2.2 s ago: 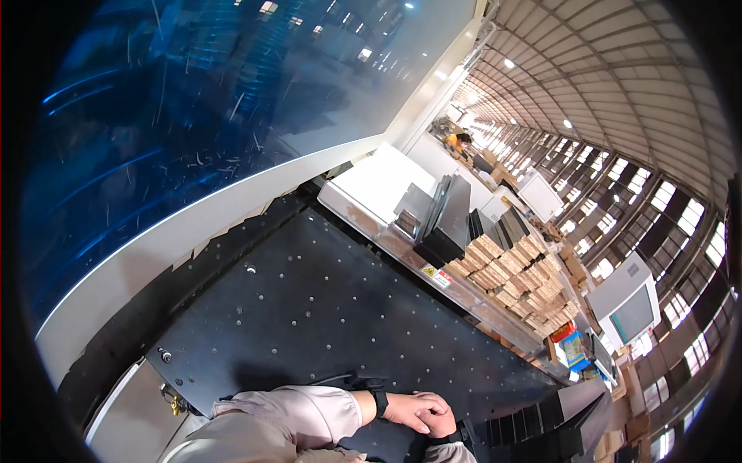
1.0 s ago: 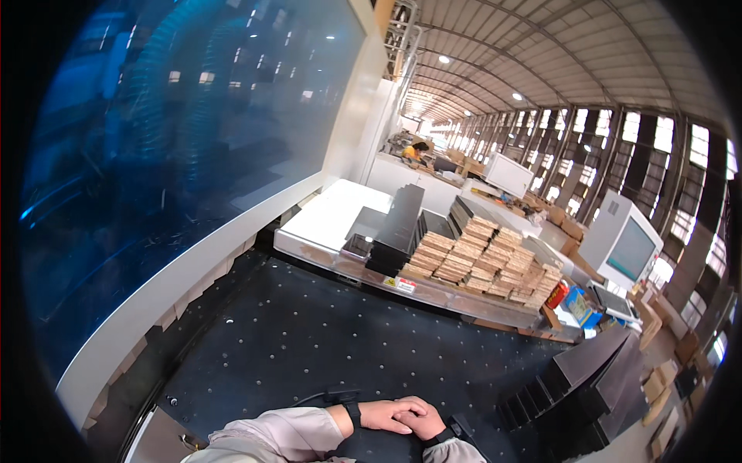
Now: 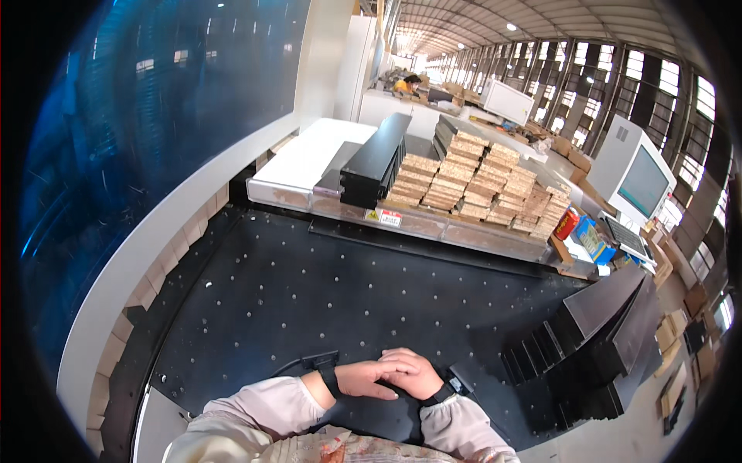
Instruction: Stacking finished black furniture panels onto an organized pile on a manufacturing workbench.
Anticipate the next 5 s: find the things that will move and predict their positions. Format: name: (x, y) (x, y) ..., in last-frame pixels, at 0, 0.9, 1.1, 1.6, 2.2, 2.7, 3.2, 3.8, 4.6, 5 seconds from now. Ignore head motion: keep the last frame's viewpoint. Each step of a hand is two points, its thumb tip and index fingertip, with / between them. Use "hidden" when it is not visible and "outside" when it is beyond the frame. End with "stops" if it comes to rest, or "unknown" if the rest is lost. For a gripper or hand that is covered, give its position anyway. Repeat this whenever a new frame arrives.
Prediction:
long black panel: (431, 251) (431, 251) (431, 251) (423, 249) (415, 260) (400, 296) (394, 339) (578, 337) (629, 352) (636, 358)
left hand: (391, 397)/(417, 373) (394, 405)/(421, 378) (393, 387)/(416, 369) (344, 250)/(327, 228) (341, 285)/(325, 246) (322, 342)/(316, 300) (235, 417)/(226, 364) (399, 443)/(406, 378) (416, 414)/(430, 398) (412, 404)/(423, 387)
right hand: (383, 376)/(381, 364) (388, 379)/(386, 365) (389, 375)/(387, 352) (397, 367)/(398, 346) (399, 365)/(398, 349) (406, 351)/(411, 334) (391, 352)/(391, 350) (522, 389)/(548, 371) (646, 352)/(642, 353) (643, 396)/(652, 380)

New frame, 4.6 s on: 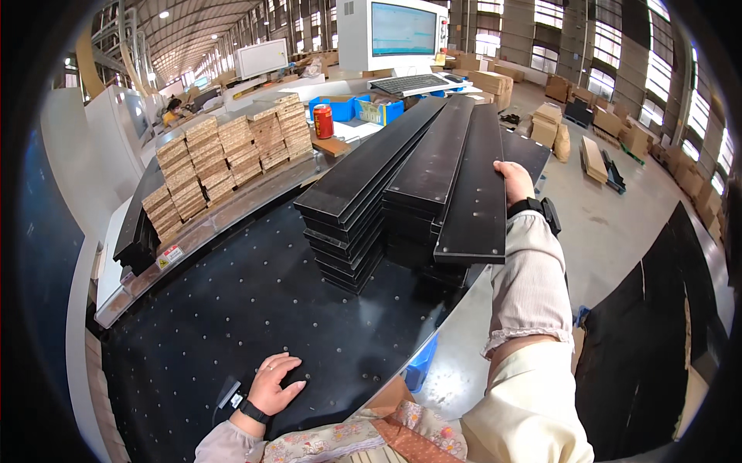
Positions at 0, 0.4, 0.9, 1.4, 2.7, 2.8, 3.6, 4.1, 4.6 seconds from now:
tall stack of black panels: (365, 185) (365, 185) (365, 185) (365, 185) (357, 200) (356, 199) (350, 198) (351, 194) (346, 192)
left hand: (303, 385)/(299, 364) (291, 379)/(286, 360) (288, 364)/(285, 348) (335, 306)/(307, 268) (325, 291)/(325, 262) (325, 292)/(325, 264) (317, 279)/(313, 262) (315, 279)/(307, 259) (314, 282)/(305, 259)
right hand: (496, 162)/(493, 165) (521, 206)/(523, 182) (486, 233)/(486, 211) (478, 287)/(486, 269) (341, 322)/(359, 281) (341, 324)/(360, 282) (363, 264)/(371, 251) (375, 227)/(375, 224) (366, 225)/(361, 222)

